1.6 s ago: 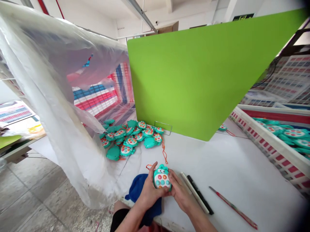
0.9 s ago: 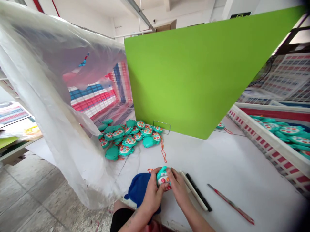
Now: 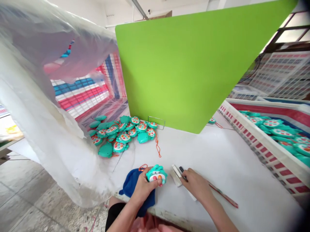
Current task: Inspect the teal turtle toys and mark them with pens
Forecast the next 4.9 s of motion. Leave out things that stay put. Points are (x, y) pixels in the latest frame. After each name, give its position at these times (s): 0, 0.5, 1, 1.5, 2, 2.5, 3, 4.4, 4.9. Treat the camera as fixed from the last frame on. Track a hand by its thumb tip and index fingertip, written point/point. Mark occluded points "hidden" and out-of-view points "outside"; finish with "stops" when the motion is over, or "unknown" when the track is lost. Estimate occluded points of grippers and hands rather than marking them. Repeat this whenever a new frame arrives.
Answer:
teal turtle toy: (157, 176) (172, 195) (170, 211) (154, 173) (154, 175) (154, 175) (154, 175) (300, 147) hidden
white marker pen: (183, 181) (168, 168) (175, 162) (186, 179) (182, 183) (182, 183) (182, 184) outside (192, 171)
white pen cap: hidden hidden hidden hidden hidden hidden hidden (163, 186) (159, 180)
left hand: (161, 180)/(158, 170) (179, 209)/(177, 192) (169, 215)/(172, 205) (159, 175)/(156, 169) (161, 176)/(157, 169) (162, 176)/(158, 170) (162, 176)/(158, 169) (171, 187)/(167, 172) (166, 183)/(167, 180)
right hand: (183, 177)/(184, 181) (170, 168)/(170, 169) (171, 155)/(170, 157) (169, 173)/(170, 173) (165, 175)/(167, 175) (165, 174)/(166, 175) (165, 175)/(166, 175) (309, 160)/outside (186, 165)/(184, 173)

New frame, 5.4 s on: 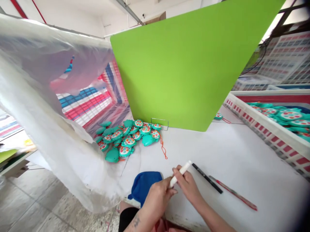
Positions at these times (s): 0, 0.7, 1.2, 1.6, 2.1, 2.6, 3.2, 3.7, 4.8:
teal turtle toy: (112, 155) (124, 158) (157, 174) (161, 177) (163, 175) hidden hidden hidden hidden
teal turtle toy: (125, 151) (125, 151) (125, 151) (125, 151) (125, 151) (138, 150) (160, 169) (159, 171) (163, 178)
white marker pen: (180, 174) (194, 182) (206, 188) stops
left hand: (173, 187)/(175, 178) (128, 161)/(127, 153) (152, 167)/(154, 163) (169, 189)/(157, 161) (159, 172)/(158, 160) (142, 156)/(141, 149) (166, 179)/(158, 162) (167, 177)/(156, 157) (157, 164)/(160, 169)
right hand: (173, 168)/(178, 178) (177, 174)/(177, 175) (164, 169)/(159, 169) (167, 167)/(161, 168) (166, 172)/(162, 164) (268, 143)/(266, 137) (167, 161)/(162, 157) (167, 165)/(163, 160) (166, 174)/(163, 167)

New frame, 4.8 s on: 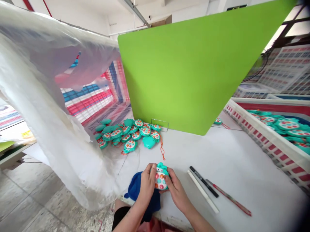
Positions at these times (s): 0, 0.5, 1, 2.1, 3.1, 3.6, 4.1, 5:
teal turtle toy: (161, 178) (161, 177) (156, 178) (155, 179) (155, 177) hidden hidden hidden
teal turtle toy: (130, 146) (130, 146) (130, 146) (130, 146) (130, 146) (130, 146) (136, 149) (157, 170)
small white eraser: hidden hidden hidden (161, 172) (169, 169) (173, 174) stops
left hand: (155, 164)/(158, 169) (154, 164)/(159, 165) (156, 171)/(155, 171) (160, 181)/(156, 173) (159, 173)/(155, 169) (139, 149)/(132, 141) (136, 149)/(136, 147) (150, 165)/(158, 164)
right hand: (164, 174)/(161, 168) (169, 169)/(164, 166) (170, 183)/(164, 180) (155, 170)/(155, 170) (168, 169)/(166, 168) unknown

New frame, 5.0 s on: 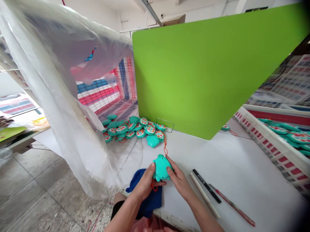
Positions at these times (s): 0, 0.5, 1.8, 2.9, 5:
teal turtle toy: (162, 168) (156, 171) (156, 171) (157, 173) hidden
small white eraser: (174, 174) (173, 173) (160, 169) (164, 168) (152, 173)
left hand: (154, 162)/(162, 162) (149, 163)/(157, 166) (151, 164)/(156, 163) (152, 166)/(156, 163) unknown
right hand: (168, 167)/(166, 156) (172, 174)/(171, 173) (157, 168)/(160, 160) (160, 166)/(159, 164) (155, 175)/(150, 174)

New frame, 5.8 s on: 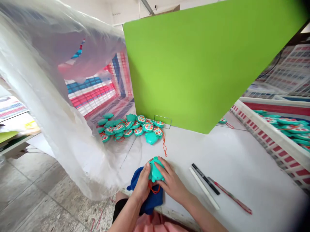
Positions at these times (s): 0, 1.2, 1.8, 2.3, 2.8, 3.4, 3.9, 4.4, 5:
teal turtle toy: (156, 170) (162, 172) hidden hidden hidden hidden hidden hidden hidden
teal turtle toy: (152, 138) (152, 138) (151, 137) (153, 143) (155, 153) stops
small white eraser: hidden hidden (170, 166) (170, 166) (170, 165) (155, 150) (153, 153) (154, 149) (153, 157)
left hand: (149, 163)/(154, 159) (166, 179)/(156, 155) (160, 152)/(157, 140) (153, 149)/(152, 143) (158, 162)/(148, 146) stops
right hand: (159, 179)/(154, 162) (172, 164)/(164, 160) unknown

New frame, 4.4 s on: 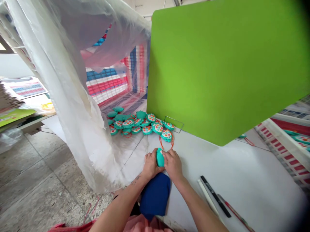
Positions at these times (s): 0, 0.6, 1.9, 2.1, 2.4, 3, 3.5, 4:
teal turtle toy: (160, 158) (162, 157) (170, 170) (170, 172) (170, 171) (169, 172) (172, 172) hidden
small white eraser: (162, 152) (161, 160) hidden hidden hidden hidden hidden (177, 182)
left hand: (163, 168)/(158, 149) (163, 167)/(158, 149) (173, 180)/(162, 154) (167, 171)/(165, 156) (175, 182)/(165, 156) (175, 185)/(163, 153) (176, 181)/(166, 154) (172, 178)/(173, 167)
right hand: (165, 157)/(161, 154) (165, 164)/(160, 161) (172, 166)/(171, 159) (173, 166)/(171, 160) (173, 166)/(170, 160) (174, 165)/(170, 160) (178, 166)/(171, 161) outside/(309, 165)

